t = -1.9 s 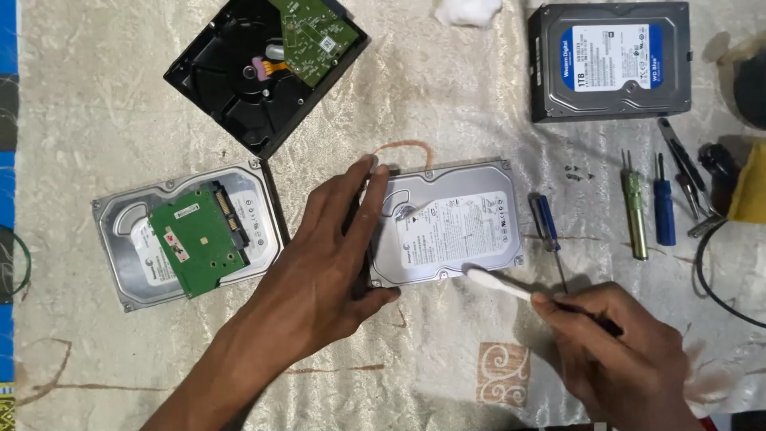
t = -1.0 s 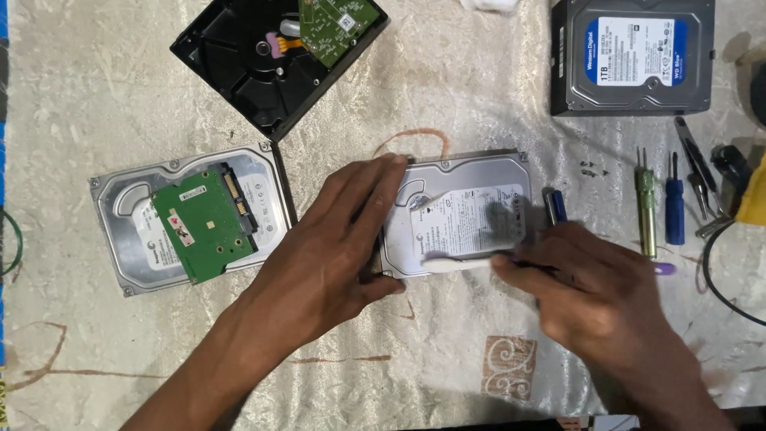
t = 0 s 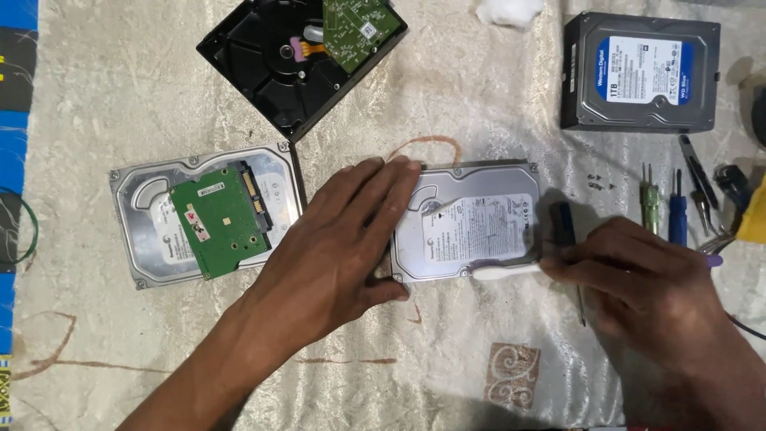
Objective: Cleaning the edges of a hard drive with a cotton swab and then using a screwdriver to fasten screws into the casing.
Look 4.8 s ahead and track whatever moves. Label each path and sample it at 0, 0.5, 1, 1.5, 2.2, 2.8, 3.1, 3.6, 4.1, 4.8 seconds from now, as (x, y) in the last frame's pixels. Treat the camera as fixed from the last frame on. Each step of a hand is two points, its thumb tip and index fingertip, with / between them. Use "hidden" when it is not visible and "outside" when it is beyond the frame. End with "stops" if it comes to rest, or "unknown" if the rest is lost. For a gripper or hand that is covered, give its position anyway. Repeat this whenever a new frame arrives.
white and purple toothbrush: (580, 265) (521, 283) (495, 293) (526, 324) (496, 315) (487, 259) (498, 229) (502, 224) (511, 238) (502, 246)
left hand: (398, 298)/(416, 171) (400, 296)/(412, 169) (389, 294)/(407, 175) (394, 308)/(402, 183) (419, 298)/(406, 165) (421, 304)/(387, 155) (413, 296)/(383, 154) stops
right hand: (580, 262)/(547, 269) (487, 283)/(486, 288) (505, 294)/(453, 285) (512, 341)/(493, 318) (467, 332)/(472, 306) (465, 263)/(445, 245) (483, 253)/(458, 229) (515, 245)/(461, 220) (525, 259)/(469, 253) (487, 274)/(473, 252)

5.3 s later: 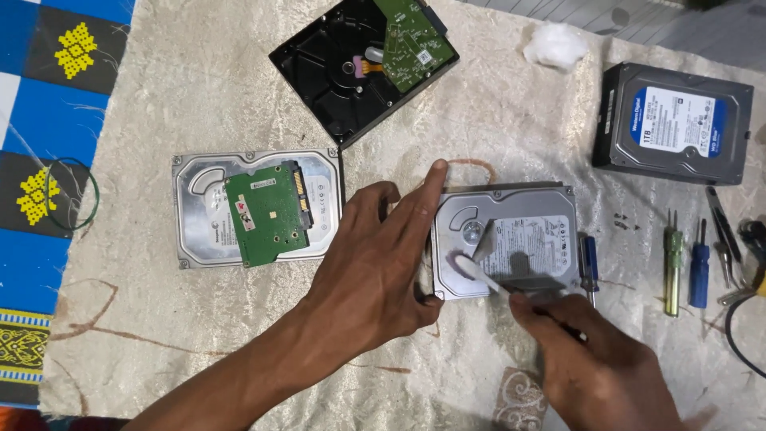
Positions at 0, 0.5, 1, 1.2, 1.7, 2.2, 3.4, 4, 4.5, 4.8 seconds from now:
white and purple toothbrush: (545, 314) (513, 295) (520, 252) (582, 306) (592, 269) (584, 274) (552, 287) (547, 266) (563, 250) (587, 245)
left hand: (432, 310)/(435, 165) (435, 308)/(436, 170) (435, 306)/(436, 165) (433, 301)/(435, 168) (433, 300)/(442, 167) (434, 296)/(442, 171) (437, 305)/(476, 217) (437, 301)/(476, 245) (443, 303)/(479, 232) (447, 296)/(476, 226)
right hand: (550, 331)/(516, 304) (515, 307)/(482, 272) (502, 277)/(490, 232) (580, 314)/(565, 293) (575, 271)/(572, 255) (577, 285)/(564, 281) (538, 294)/(521, 274) (515, 275)/(511, 252) (559, 249)/(542, 221) (579, 244)/(559, 219)

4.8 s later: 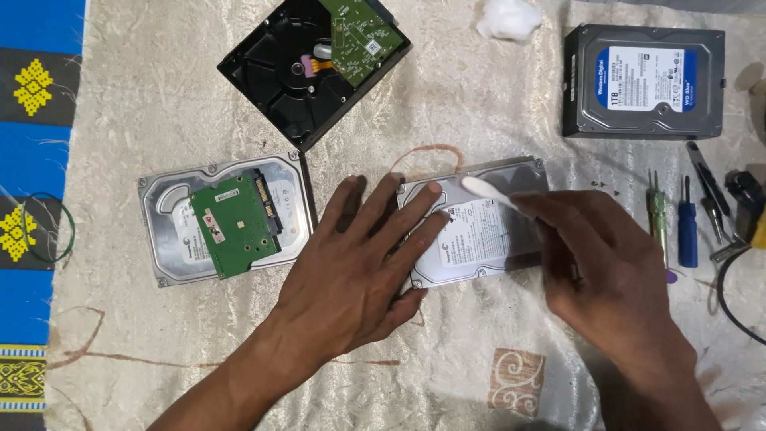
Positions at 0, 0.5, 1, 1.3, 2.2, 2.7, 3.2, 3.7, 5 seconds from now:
white and purple toothbrush: (554, 224) (574, 229) (549, 228) (554, 239) (567, 242) (563, 241) (525, 259) (531, 294) (602, 278)
silver hard drive with white label and black underside: (475, 223) (475, 224) (476, 224) (477, 226) (477, 225) (476, 225) (477, 228) (477, 227) (456, 255)
left hand: (421, 289)/(440, 217) (420, 295)/(438, 208) (421, 294)/(447, 225) (419, 296)/(440, 221) (419, 293)/(436, 221) (418, 294)/(433, 221) (419, 294)/(434, 222) (412, 302)/(431, 222) (429, 331)/(401, 166)
right hand: (549, 223)/(523, 201) (541, 212)/(524, 200) (535, 221)/(504, 207) (548, 238)/(500, 225) (516, 240)/(513, 231) (552, 255)/(509, 235) (522, 256)/(458, 253) (491, 296)/(453, 287) (572, 271)/(552, 258)

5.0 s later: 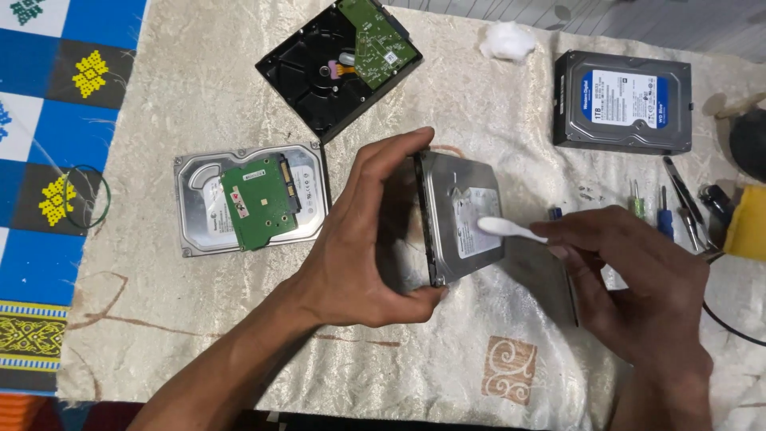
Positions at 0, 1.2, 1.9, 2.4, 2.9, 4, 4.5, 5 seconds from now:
white and purple toothbrush: (586, 248) (600, 299) (693, 228) outside outside (703, 244) stops
silver hard drive with white label and black underside: (461, 218) (446, 229) (445, 212) (457, 212) (458, 216) (457, 215) (466, 211) (467, 201)
long screwdriver with dark blue handle: (557, 215) (557, 215) (557, 215) (557, 215) (557, 215) (557, 215) (557, 215) (616, 214)
left hand: (434, 291)/(418, 137) (436, 304)/(439, 144) (403, 289)/(416, 125) (384, 272)/(414, 159) (390, 276)/(423, 158) (386, 277)/(423, 163) (393, 270)/(433, 164) (413, 263)/(431, 154)
right hand: (560, 242)/(543, 233) (542, 304)/(485, 277) (665, 239)/(666, 195) (746, 283)/(756, 267) (733, 295)/(749, 287) (699, 309)/(707, 316) (706, 246)/(730, 242) (555, 242)/(578, 228)

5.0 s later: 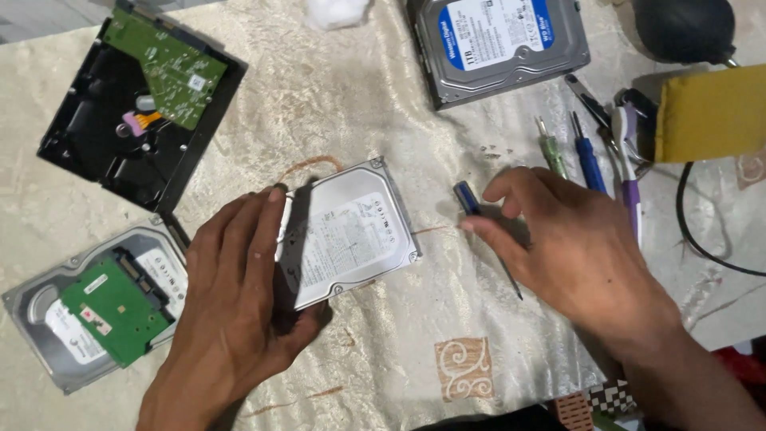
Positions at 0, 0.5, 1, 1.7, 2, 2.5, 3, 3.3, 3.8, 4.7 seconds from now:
long screwdriver with dark blue handle: (481, 225) (482, 207) (485, 244) (450, 256) (448, 260) (448, 254) (414, 309) (424, 294) (414, 289) (404, 289)
left hand: (321, 309)/(277, 198) (322, 308)/(265, 200) (367, 296)/(303, 202) (365, 288)/(296, 193) (365, 290)/(298, 194) (365, 291)/(301, 192) (361, 295)/(302, 190) (367, 295)/(324, 197) (414, 292)/(429, 272) (400, 280)/(424, 265)
right hand: (472, 225)/(493, 199) (486, 207)/(490, 139) (510, 243)/(544, 209) (467, 257)/(507, 225) (465, 265)/(492, 244) (465, 249)/(494, 212) (418, 307)/(422, 319) (425, 306)/(435, 308) (539, 206)/(546, 214) (507, 167)/(502, 147)

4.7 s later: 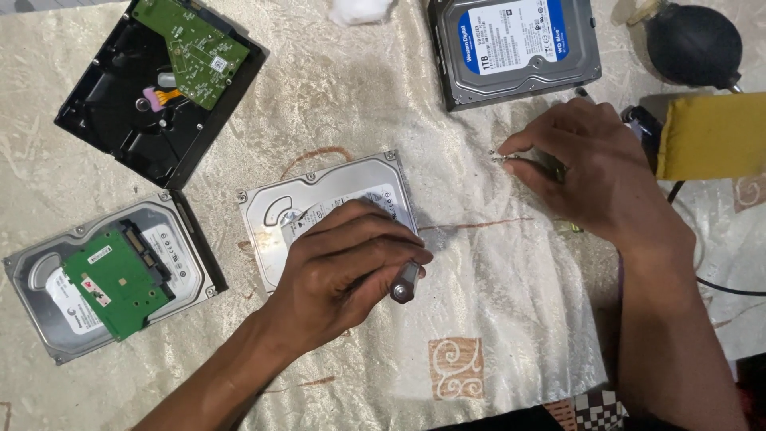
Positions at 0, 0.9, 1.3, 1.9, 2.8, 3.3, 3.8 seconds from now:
long screwdriver with dark blue handle: (407, 275) (406, 277) (407, 277) (404, 276) (423, 262) (484, 267) (582, 209)
tiny metal screw: (499, 157) (510, 137) hidden hidden (500, 152) (500, 152) hidden
tiny metal screw: hidden (494, 157) (491, 159) (513, 140) (506, 153) (506, 153) hidden
left hand: (404, 266)/(428, 256) (401, 267)/(425, 255) (401, 268)/(424, 253) (400, 268)/(421, 256) (425, 265)/(427, 253) (370, 283)/(357, 154) (260, 175)/(323, 187)
right hand: (512, 172)/(508, 151) (522, 147)/(516, 136) (504, 166)/(506, 154) (530, 135)/(520, 127) (489, 272)/(491, 197) (512, 259)/(511, 246) (684, 224)/(660, 181)

